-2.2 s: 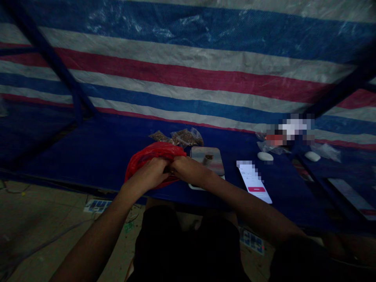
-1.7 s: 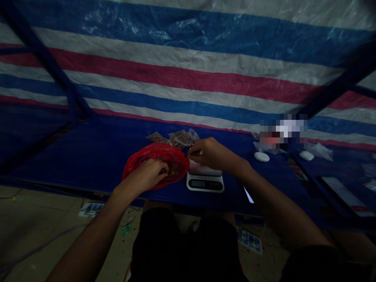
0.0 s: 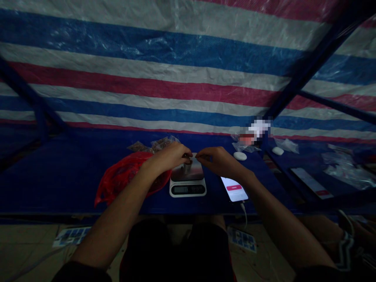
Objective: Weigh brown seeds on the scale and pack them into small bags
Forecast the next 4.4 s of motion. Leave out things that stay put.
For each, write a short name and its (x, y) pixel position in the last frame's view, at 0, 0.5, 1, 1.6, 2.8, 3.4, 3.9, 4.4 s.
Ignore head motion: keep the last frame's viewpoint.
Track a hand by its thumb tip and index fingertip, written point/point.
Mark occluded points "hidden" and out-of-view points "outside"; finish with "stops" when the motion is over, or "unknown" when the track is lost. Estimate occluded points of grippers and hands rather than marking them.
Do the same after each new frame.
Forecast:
left hand: (189, 160)/(193, 161) (190, 157)/(196, 156) (156, 174)/(161, 175) (155, 180)/(159, 181) (149, 185)/(153, 187) (147, 185)/(149, 185) (147, 188)/(147, 190) (140, 192)/(140, 195)
right hand: (200, 159)/(195, 161) (189, 174)/(188, 174) (187, 171)/(186, 174) (193, 156)/(192, 156) (156, 178)/(158, 182) (154, 181)/(154, 185) (152, 186)/(153, 189) (146, 195)/(147, 195)

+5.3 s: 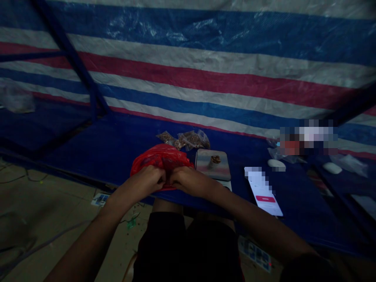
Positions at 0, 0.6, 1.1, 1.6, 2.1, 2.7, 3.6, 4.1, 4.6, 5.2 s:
left hand: (161, 182)/(164, 185) (172, 169)/(174, 173) (206, 156)/(210, 158) (211, 155)/(215, 157) (215, 155)/(220, 159) (215, 151)/(222, 152) (197, 149)/(202, 148) (207, 142)/(203, 131) (213, 142)/(209, 131) (215, 135)/(209, 124)
right hand: (174, 184)/(170, 188) (216, 154)/(213, 158) (218, 157)/(215, 160) (218, 157)/(217, 154) (233, 154)/(228, 153) (220, 173)/(215, 174) (217, 164)/(213, 165) (223, 159)/(216, 157) (228, 173)/(223, 171) (227, 156)/(224, 157)

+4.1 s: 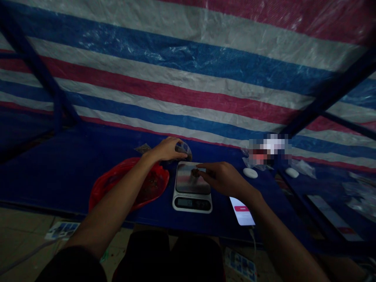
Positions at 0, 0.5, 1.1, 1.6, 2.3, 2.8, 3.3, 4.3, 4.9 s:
small clear measuring cup: (194, 175) (194, 175) (194, 175) (194, 175) (197, 174) (193, 170) (184, 173) (198, 169) hidden
small clear zip bag: (183, 150) (189, 150) (185, 147) (171, 146) (170, 173) (176, 177) (177, 176) (160, 173) (170, 184)
left hand: (187, 155)/(184, 144) (193, 155)/(189, 144) (194, 149)/(189, 137) (182, 152)/(175, 131) (178, 183)/(174, 156) (183, 186)/(177, 155) (183, 186)/(178, 155) (172, 178)/(161, 153) (185, 187)/(164, 156)
right hand: (201, 173)/(195, 172) (207, 188)/(203, 185) (206, 170)/(203, 171) (200, 167)/(196, 170) (197, 183)/(196, 169) (192, 178)/(190, 170) (184, 180)/(173, 177) (195, 175)/(189, 163) (179, 189)/(180, 187)

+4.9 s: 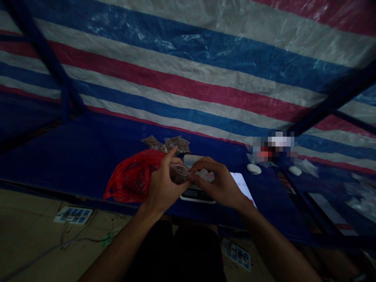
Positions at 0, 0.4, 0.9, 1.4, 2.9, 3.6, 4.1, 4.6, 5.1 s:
red plastic bag of seeds: (136, 176) (136, 176) (136, 176) (136, 176) (136, 176) (146, 177) (143, 170) (145, 172) (154, 183)
small clear zip bag: (179, 173) (185, 176) (187, 183) (189, 184) (190, 187) (205, 138) (196, 143) stops
left hand: (192, 177)/(173, 147) (186, 177)/(187, 170) (181, 174)/(186, 173) (186, 176)/(187, 177) (189, 178)/(194, 179) (130, 168)/(114, 158) (119, 168)/(120, 161) (112, 171)/(113, 172) (156, 190)/(163, 180)
right hand: (188, 178)/(189, 176) (195, 172)/(195, 175) (195, 177)/(196, 182) (193, 179)/(194, 181) (192, 181)/(193, 185) (210, 142)/(206, 140) (178, 160)/(178, 156) (169, 152)/(169, 153) (178, 142)/(180, 144)

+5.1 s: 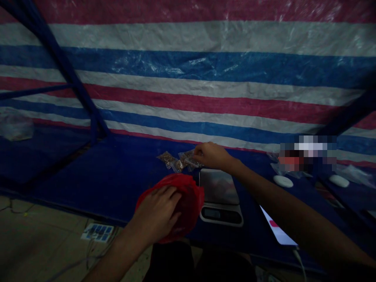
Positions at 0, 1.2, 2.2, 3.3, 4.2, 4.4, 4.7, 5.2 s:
red plastic bag of seeds: (175, 204) (179, 190) stops
small clear zip bag: (215, 160) (215, 160) (215, 160) hidden (213, 156) (208, 159) (218, 157) (227, 155)
small clear zip bag: (190, 158) (189, 196) (175, 203) (169, 178) (175, 164) (191, 149) (205, 149) (207, 152)
left hand: (177, 211)/(182, 199) (193, 199)/(189, 211) (188, 217)/(178, 186) (169, 186)/(166, 175) (179, 174)/(187, 164) (194, 156)/(201, 147) (207, 157)/(210, 150) (225, 150)/(220, 155)
right hand: (194, 158)/(196, 159) (184, 206)/(192, 211) (178, 198)/(184, 207) (221, 164)/(220, 169) (221, 154)/(217, 150) (211, 163)/(204, 158) (222, 163)/(220, 160) (227, 162)/(223, 156)

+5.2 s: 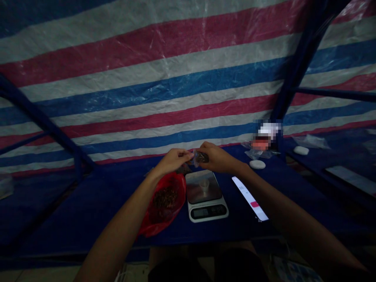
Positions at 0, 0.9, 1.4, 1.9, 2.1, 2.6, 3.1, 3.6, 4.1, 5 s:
small clear zip bag: (200, 157) (159, 185) (164, 192) (148, 191) (156, 194) (157, 194) (158, 197) (150, 196) (159, 165) (179, 166)
small clear zip bag: (182, 169) (182, 169) (182, 169) (182, 169) (182, 169) (182, 169) (182, 169) (182, 169) (176, 167) (197, 163)
left hand: (194, 154)/(194, 158) (160, 188)/(158, 189) (158, 191)/(155, 192) (155, 191)/(154, 186) (164, 200)/(158, 193) (156, 205)/(157, 193) (159, 208)/(159, 198) (151, 206)/(155, 195) (169, 171)/(169, 160) (183, 157)/(186, 163)
right hand: (200, 163)/(196, 159) (159, 187)/(165, 189) (171, 185)/(174, 190) (204, 154)/(201, 156) (210, 174)/(206, 174) (209, 179)/(205, 177) (207, 170)/(203, 163) (191, 174)/(188, 175) (179, 174)/(176, 172) (198, 170)/(195, 162)

